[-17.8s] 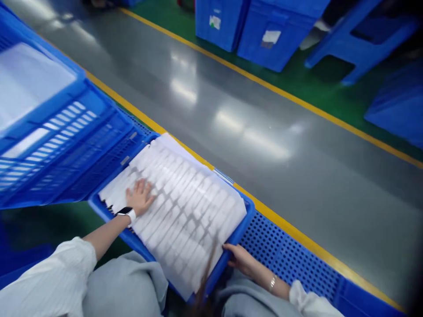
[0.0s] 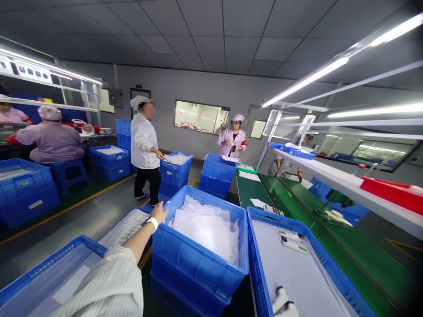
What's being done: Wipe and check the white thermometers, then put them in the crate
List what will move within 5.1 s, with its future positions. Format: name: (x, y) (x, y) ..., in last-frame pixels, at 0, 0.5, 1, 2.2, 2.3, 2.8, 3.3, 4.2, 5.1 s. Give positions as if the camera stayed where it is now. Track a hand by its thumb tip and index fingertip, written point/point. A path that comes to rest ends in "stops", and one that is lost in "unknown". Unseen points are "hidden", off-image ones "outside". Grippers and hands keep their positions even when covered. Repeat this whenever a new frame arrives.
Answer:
blue crate with white foam sheets: (202, 240) outside stops
red-handled brush: hidden (162, 166) (209, 191) hidden hidden hidden hidden hidden hidden
left hand: (167, 207)/(165, 203) (164, 175)/(163, 176) (205, 214)/(206, 218) unknown

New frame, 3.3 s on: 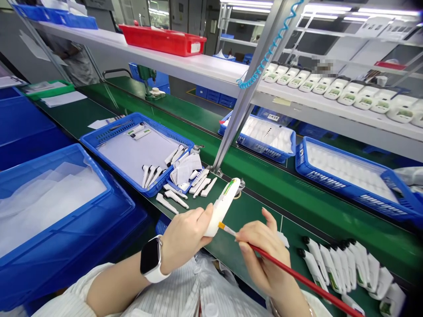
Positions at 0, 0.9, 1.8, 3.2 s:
red-handled brush: (286, 268) (312, 283) (346, 302) (362, 250)
white thermometer: (222, 207) (222, 214) (222, 225) (219, 229)
left hand: (207, 232)/(214, 208) (209, 238)/(214, 214) (207, 249)/(215, 223) (208, 252)/(214, 226)
right hand: (244, 242)/(236, 244) (249, 245)/(242, 245) (259, 240)/(252, 241) (280, 218)/(274, 216)

